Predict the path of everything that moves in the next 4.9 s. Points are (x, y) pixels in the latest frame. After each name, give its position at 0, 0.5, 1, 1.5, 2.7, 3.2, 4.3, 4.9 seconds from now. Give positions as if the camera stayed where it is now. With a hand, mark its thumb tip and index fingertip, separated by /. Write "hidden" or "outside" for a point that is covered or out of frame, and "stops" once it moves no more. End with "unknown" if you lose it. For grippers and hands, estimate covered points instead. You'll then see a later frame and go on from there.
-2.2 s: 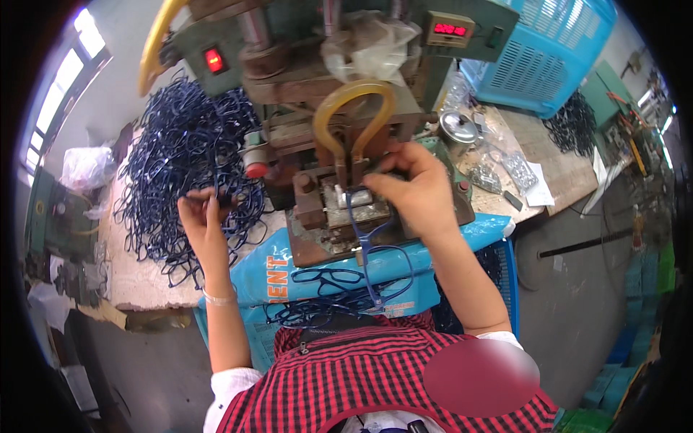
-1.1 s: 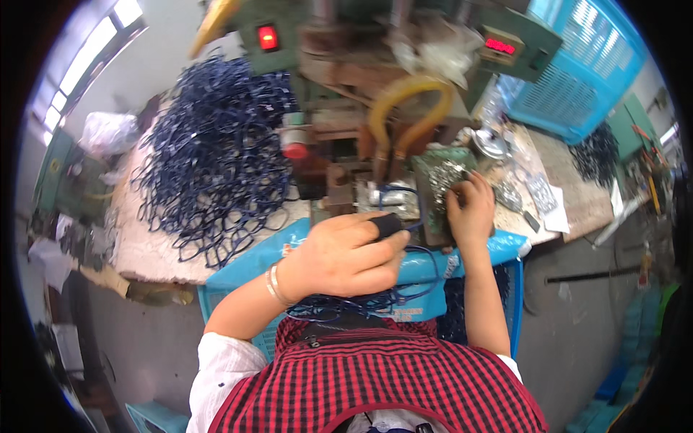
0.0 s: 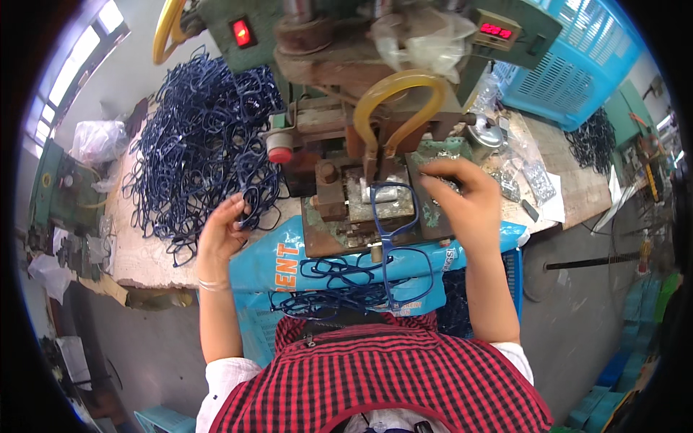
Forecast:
blue eyeglass frame: (249, 206) (233, 168) (381, 254) (403, 239) (391, 246) hidden hidden hidden
blue eyeglass frame: hidden hidden hidden hidden (250, 188) (231, 152) (395, 242) (395, 242)
left hand: (241, 205)/(245, 199) (231, 180)/(228, 148) (366, 234)/(392, 251) (380, 240)/(400, 252) (243, 178)/(251, 178) (226, 159)/(244, 136) (236, 160)/(233, 159) (215, 153)/(216, 152)
right hand: (427, 185)/(427, 171) (380, 177)/(393, 138) (457, 192)/(463, 182) (461, 173)/(457, 167) (391, 173)/(402, 146) (394, 195)/(403, 144) (454, 176)/(455, 169) (446, 199)/(445, 186)

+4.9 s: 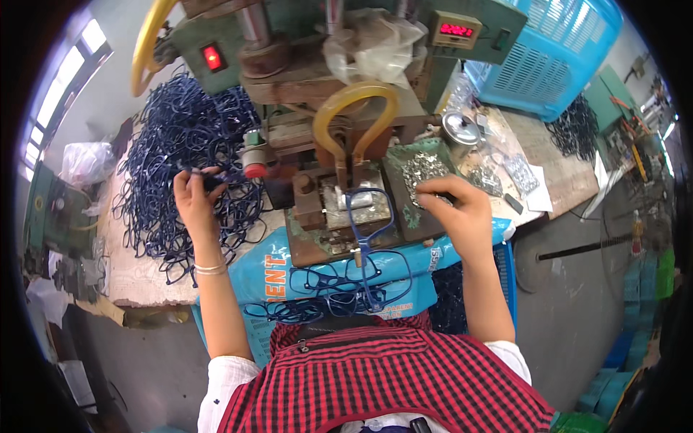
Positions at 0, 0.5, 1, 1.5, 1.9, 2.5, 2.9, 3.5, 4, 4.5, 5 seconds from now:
blue eyeglass frame: (204, 173) (227, 151) (375, 245) (368, 249) (367, 245) (367, 245) (367, 245) hidden hidden hidden hidden
blue eyeglass frame: hidden hidden hidden hidden hidden (217, 172) (201, 188) (371, 252) (375, 248) stops
left hand: (198, 170)/(200, 170) (195, 174)/(178, 169) (379, 263)/(359, 261) (372, 269)/(364, 261) (191, 200)/(188, 188) (217, 178)/(223, 173) (196, 178)/(207, 153) (356, 234)/(381, 251) (361, 242)/(381, 256) (205, 163)/(201, 159) (220, 173)/(218, 170)
right hand: (424, 199)/(422, 187) (351, 185)/(364, 142) (434, 187)/(437, 177) (431, 179)/(433, 176) (433, 182)/(433, 178) (395, 194)/(396, 177) (355, 182)/(368, 140) (434, 193)/(438, 185) (420, 181)/(425, 172) (425, 173)/(427, 167) (390, 183)/(391, 162)

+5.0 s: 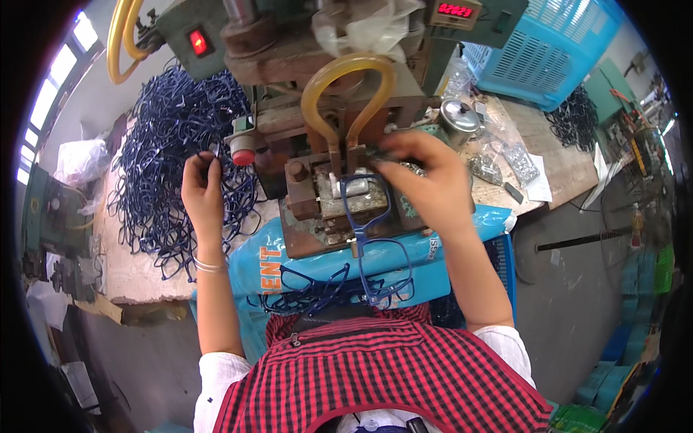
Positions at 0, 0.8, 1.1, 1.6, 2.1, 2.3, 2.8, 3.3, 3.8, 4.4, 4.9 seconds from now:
blue eyeglass frame: (210, 156) (349, 242) (374, 233) (371, 235) (371, 235) (371, 235) hidden hidden hidden hidden hidden
blue eyeglass frame: hidden hidden hidden hidden hidden (193, 164) (212, 128) (374, 234) stops
left hand: (213, 165)/(212, 162) (336, 246)/(342, 243) (361, 251)/(367, 244) (185, 205)/(181, 199) (217, 179)/(215, 173) (195, 166)/(194, 169) (186, 150)/(180, 133) (356, 252)/(354, 255) (339, 270)/(343, 258) (208, 203)/(215, 193) (212, 181)/(215, 179)
right hand: (387, 171)/(388, 150) (407, 175)/(407, 153) (431, 176)/(433, 170) (432, 168)/(433, 160) (447, 192)/(446, 185) (384, 169)/(383, 146) (346, 172)/(357, 131) (437, 175)/(442, 171) (446, 166)/(446, 161) (445, 183)/(448, 177) (365, 165)/(376, 132)

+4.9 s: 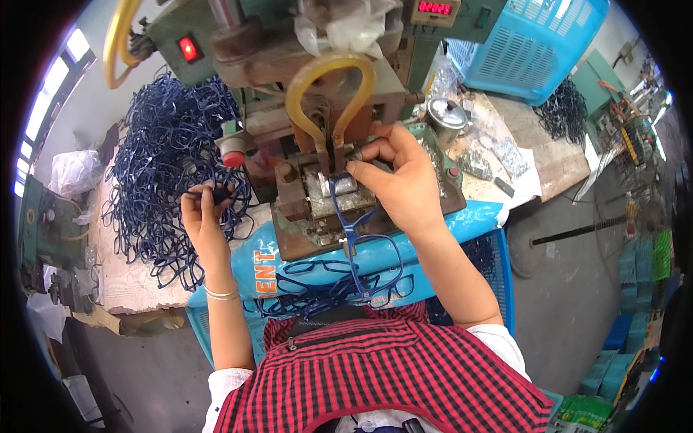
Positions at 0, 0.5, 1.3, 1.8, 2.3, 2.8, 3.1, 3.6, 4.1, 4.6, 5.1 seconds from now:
blue eyeglass frame: (208, 193) (209, 143) (367, 230) (361, 233) (361, 233) hidden hidden hidden hidden hidden hidden
blue eyeglass frame: hidden hidden hidden hidden (204, 177) (192, 144) (337, 251) (357, 233) (348, 234) stops
blue eyeglass frame: hidden hidden hidden hidden hidden hidden hidden hidden hidden (213, 217) (181, 199)
left hand: (203, 188)/(205, 186) (191, 168)/(182, 151) (331, 267)/(335, 256) (194, 230)/(189, 218) (205, 176)/(203, 181) (194, 149)/(194, 131) (317, 228)/(345, 236) (352, 216)/(377, 232) (249, 217)/(230, 202) (222, 208)/(220, 210) (180, 200)/(172, 192)
right hand: (351, 164)/(360, 131) (334, 171)/(345, 132) (427, 165)/(424, 157) (414, 165)/(412, 157) (347, 166)/(355, 136) (334, 174)/(348, 123) (421, 174)/(423, 160) (424, 159)/(427, 155) (420, 168)/(425, 164) (439, 167)/(441, 158) (348, 164)/(352, 140)

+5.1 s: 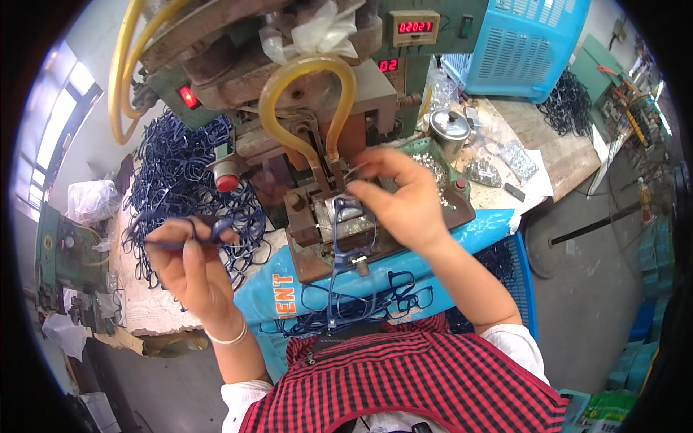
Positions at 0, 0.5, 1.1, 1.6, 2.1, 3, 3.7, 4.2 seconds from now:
blue eyeglass frame: (197, 232) (219, 195) (368, 251) (371, 255) (371, 255) hidden hidden hidden
blue eyeglass frame: hidden hidden hidden hidden hidden (224, 196) (365, 249) (379, 251)
left hand: (196, 232)/(188, 225) (231, 219)/(209, 213) (359, 270)/(364, 270) (208, 280)/(200, 273) (221, 236)/(219, 229) (240, 222)/(220, 212) (350, 271)/(359, 266) (194, 253)/(189, 242)
right hand: (354, 189)/(356, 165) (353, 213)/(360, 164) (416, 190)/(417, 183) (431, 174)/(428, 168) (423, 193)/(421, 184) (356, 213)/(357, 163) (364, 179)/(360, 168) (364, 170)/(364, 161)

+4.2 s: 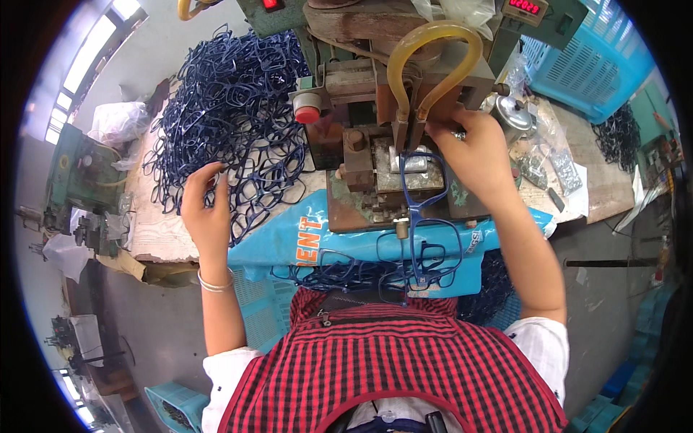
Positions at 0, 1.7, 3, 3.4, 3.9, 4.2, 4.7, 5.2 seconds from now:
blue eyeglass frame: hidden hidden hidden (240, 142) (228, 82) (412, 227) (429, 216) (426, 214)
left hand: (222, 178)/(220, 165) (406, 210)/(423, 228) (259, 189)/(261, 176) (241, 145)/(247, 140) (218, 91)/(238, 60) (398, 205)/(424, 231) (415, 198)/(433, 217) (275, 92)/(267, 89)
right hand: (432, 128)/(432, 120) (487, 172)/(492, 163) (478, 157)/(480, 148) (414, 148)/(425, 113) (405, 153)/(423, 108) (479, 169)/(483, 157) (468, 156)/(468, 145) (465, 156)/(467, 148)

